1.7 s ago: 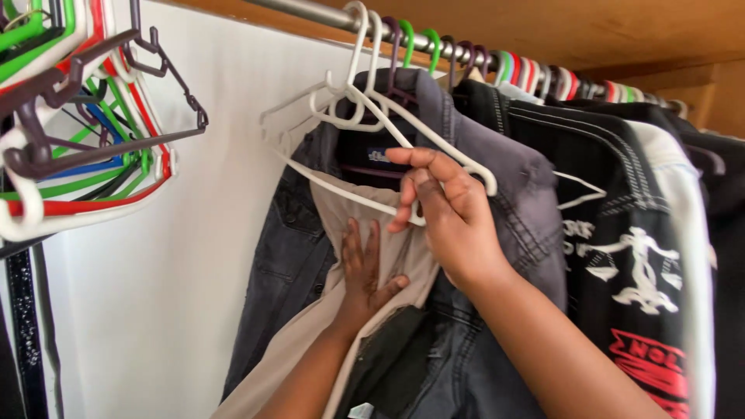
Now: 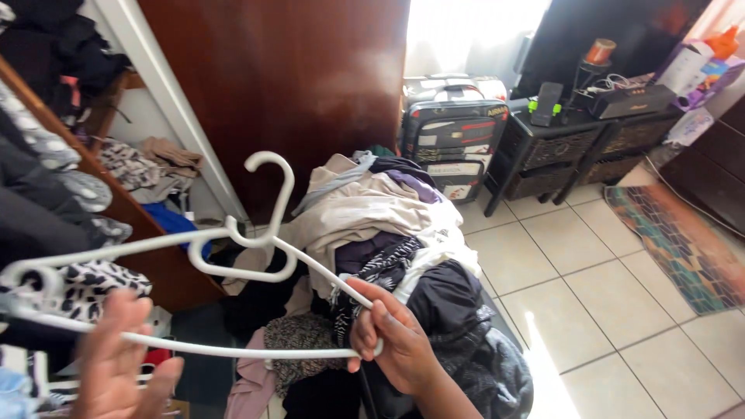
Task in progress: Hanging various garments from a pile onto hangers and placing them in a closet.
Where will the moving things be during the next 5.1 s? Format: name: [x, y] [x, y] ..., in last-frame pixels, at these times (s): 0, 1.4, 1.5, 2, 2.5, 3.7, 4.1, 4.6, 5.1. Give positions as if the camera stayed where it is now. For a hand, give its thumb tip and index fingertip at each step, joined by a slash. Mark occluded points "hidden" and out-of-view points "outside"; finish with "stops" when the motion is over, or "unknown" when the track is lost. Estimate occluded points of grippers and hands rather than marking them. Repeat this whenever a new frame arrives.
white plastic hanger: [221, 274] [445, 313] [443, 324] hidden hidden [445, 293] [454, 300] [455, 249] [376, 263]
beige blazer: [355, 215] [355, 215] [368, 217] [410, 245] hidden [400, 161] stops
white garment with black trim: [436, 250] [436, 250] [436, 250] [436, 250] [436, 250] [438, 257] [437, 249] [352, 209] [359, 314]
left hand: [191, 405]/[158, 349] [372, 228]/[382, 204] [372, 223]/[377, 214] [395, 275]/[405, 271] [392, 233]/[387, 198] [416, 277]/[418, 258] [414, 260]/[421, 261] [337, 213]/[355, 207] [328, 313]/[322, 296]
right hand: [381, 303]/[348, 283] [445, 356]/[446, 346] [434, 367]/[436, 361] [462, 299]/[439, 284] unknown

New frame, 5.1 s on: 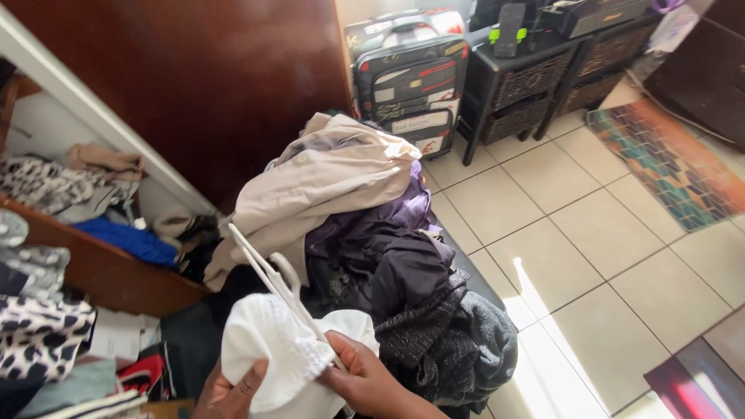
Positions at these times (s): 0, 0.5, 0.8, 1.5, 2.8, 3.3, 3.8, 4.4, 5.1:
white plastic hanger: [291, 303] [339, 290] [461, 281] hidden [368, 377] [351, 366] [331, 353] [283, 320] [286, 286]
white garment with black trim: [291, 355] [350, 395] [414, 377] [535, 294] [472, 293] stops
black and white striped garment: [342, 265] [342, 265] [342, 265] [342, 265] [309, 332] [298, 325] [277, 337] [286, 342] [271, 374]
left hand: [258, 356]/[255, 332] outside outside [381, 373]/[384, 354] [320, 368]/[314, 367] [294, 353]/[291, 350] [263, 355]/[263, 351] [263, 361]/[260, 357] unknown
right hand: [316, 365]/[303, 346] [376, 349]/[368, 347] [471, 341]/[465, 343] [587, 186]/[591, 198] [386, 415]/outside unknown

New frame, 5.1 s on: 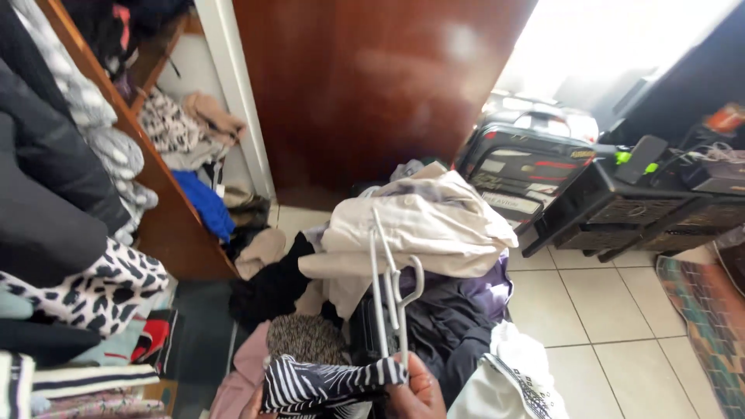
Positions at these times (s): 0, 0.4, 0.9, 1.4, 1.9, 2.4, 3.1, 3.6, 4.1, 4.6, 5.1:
white plastic hanger: [390, 320] [477, 331] [485, 331] [457, 355] [438, 352] [385, 384] [615, 361] [568, 359] [459, 379] [352, 410] [364, 409]
black and white striped garment: [326, 384] [349, 371] [362, 391] outside outside outside [375, 389] outside [275, 402] outside outside
right hand: [388, 373]/[388, 363] [460, 368]/[465, 364] [488, 373]/[475, 377] [453, 400]/[435, 396] outside/[401, 417] outside [610, 384]/[580, 372] [569, 409]/[533, 397] outside/[558, 407] outside outside

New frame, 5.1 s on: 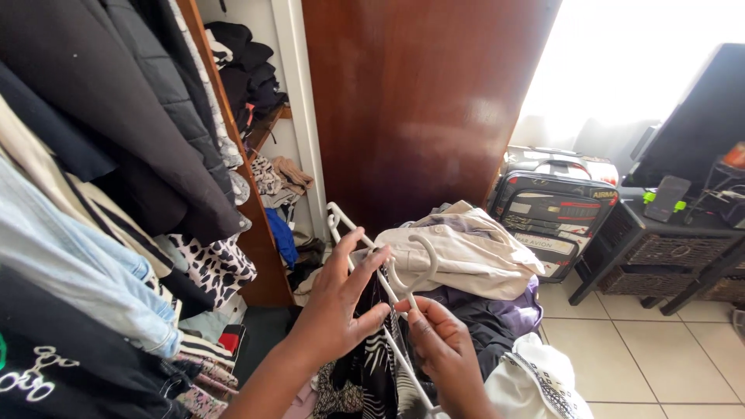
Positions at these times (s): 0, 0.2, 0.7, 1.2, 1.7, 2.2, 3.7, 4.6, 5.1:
white plastic hanger: [384, 297] [386, 274] [409, 275] [387, 280] [394, 267] [421, 291] [387, 302] [382, 286] [416, 315]
black and white striped garment: [367, 372] [373, 382] [403, 338] [425, 361] [428, 357] [412, 367] [388, 359] [385, 354] [395, 360]
left hand: [382, 308]/[391, 258] [412, 330]/[384, 249] [386, 297]/[402, 265] [374, 289]/[360, 260] [400, 350]/[387, 344] [350, 316]/[353, 327] [318, 290]/[321, 283] [306, 286]/[309, 276] [346, 287]/[345, 280]
right hand: [412, 317]/[397, 308] [398, 323]/[389, 302] [398, 317]/[408, 285] [436, 277]/[436, 273] [443, 270]/[437, 274] [479, 299]/[466, 301] [484, 337]/[485, 325] [510, 326]/[508, 289] [486, 317]/[477, 298]

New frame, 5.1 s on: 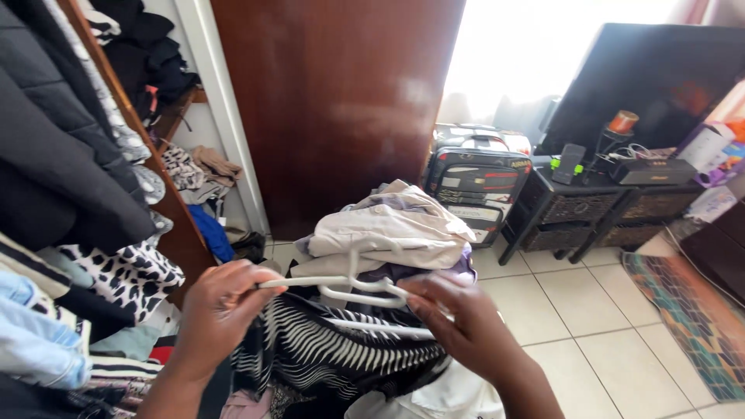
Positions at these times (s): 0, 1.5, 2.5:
white plastic hanger: [355, 305] [394, 318] [390, 306]
black and white striped garment: [338, 355] [354, 367] [356, 369]
left hand: [278, 288]/[276, 281] [300, 306]/[285, 303] [285, 294]/[274, 293]
right hand: [423, 296]/[413, 278] [442, 310]/[442, 314] [442, 305]/[436, 309]

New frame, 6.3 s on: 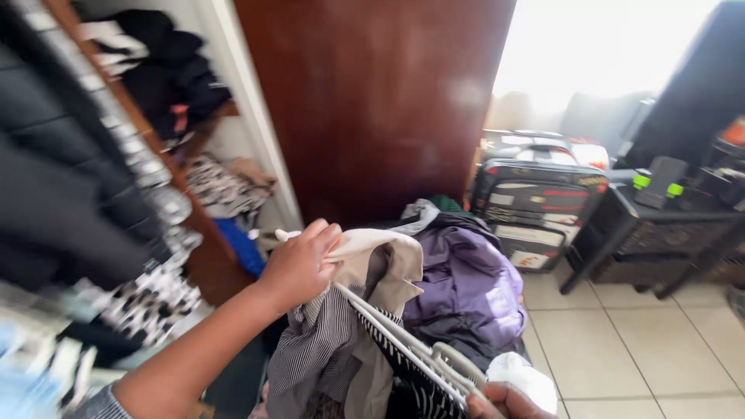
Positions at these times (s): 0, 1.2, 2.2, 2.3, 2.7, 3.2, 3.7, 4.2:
white plastic hanger: [419, 355] outside outside outside outside outside outside outside
beige blazer: [343, 314] outside outside outside outside outside outside outside
black and white striped garment: [413, 384] outside outside outside outside outside outside outside
left hand: [337, 258]/[331, 249] outside outside outside outside outside outside outside
right hand: [470, 401]/[483, 406] outside outside outside outside outside outside outside

